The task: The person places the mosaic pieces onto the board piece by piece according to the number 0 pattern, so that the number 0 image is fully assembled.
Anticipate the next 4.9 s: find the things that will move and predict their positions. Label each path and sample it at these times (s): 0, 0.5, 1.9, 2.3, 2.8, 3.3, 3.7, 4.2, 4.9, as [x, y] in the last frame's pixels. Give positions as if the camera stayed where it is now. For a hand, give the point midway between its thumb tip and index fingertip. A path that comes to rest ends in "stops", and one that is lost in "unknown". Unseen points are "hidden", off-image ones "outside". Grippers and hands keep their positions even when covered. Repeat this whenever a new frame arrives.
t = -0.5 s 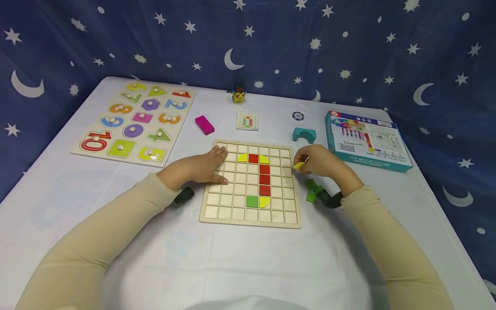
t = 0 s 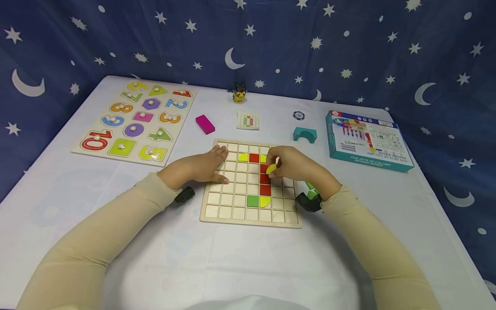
yellow quarter-circle mosaic tile: [271, 169] [253, 181] [240, 200] stops
green square mosaic tile: [320, 190] [320, 190] [320, 190] [320, 190] [320, 190] [321, 191] [321, 192] [312, 184] [262, 173]
right hand: [268, 172] [250, 184] [240, 194] [269, 185] [310, 185] [318, 192] [319, 195] [308, 184] [261, 169]

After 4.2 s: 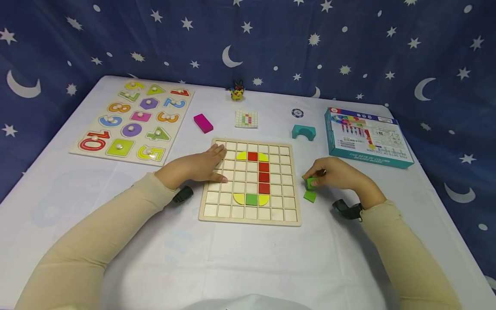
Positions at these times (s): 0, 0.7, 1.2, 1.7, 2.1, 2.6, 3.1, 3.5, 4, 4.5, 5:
green square mosaic tile: [311, 183] [261, 171] [243, 163] stops
green square mosaic tile: [308, 180] [308, 180] [308, 180] [308, 180] [308, 180] [308, 180] [307, 176] [301, 173] [266, 168] [242, 174] [240, 175]
right hand: [307, 182] [259, 167] [241, 159] [238, 161] [259, 159] [301, 175] [304, 178] [300, 168] [265, 165] [239, 171] [238, 173]

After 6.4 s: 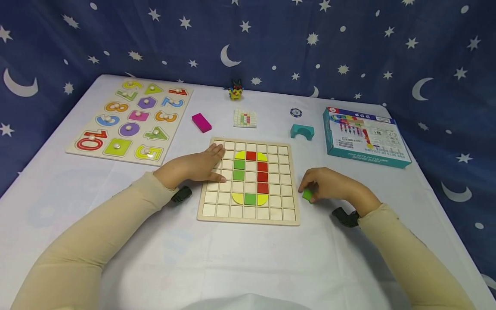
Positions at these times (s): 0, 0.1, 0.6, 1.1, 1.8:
green square mosaic tile: [308, 195] [308, 195] [307, 188] [306, 183] hidden
right hand: [304, 197] [304, 198] [301, 193] [305, 182] unknown

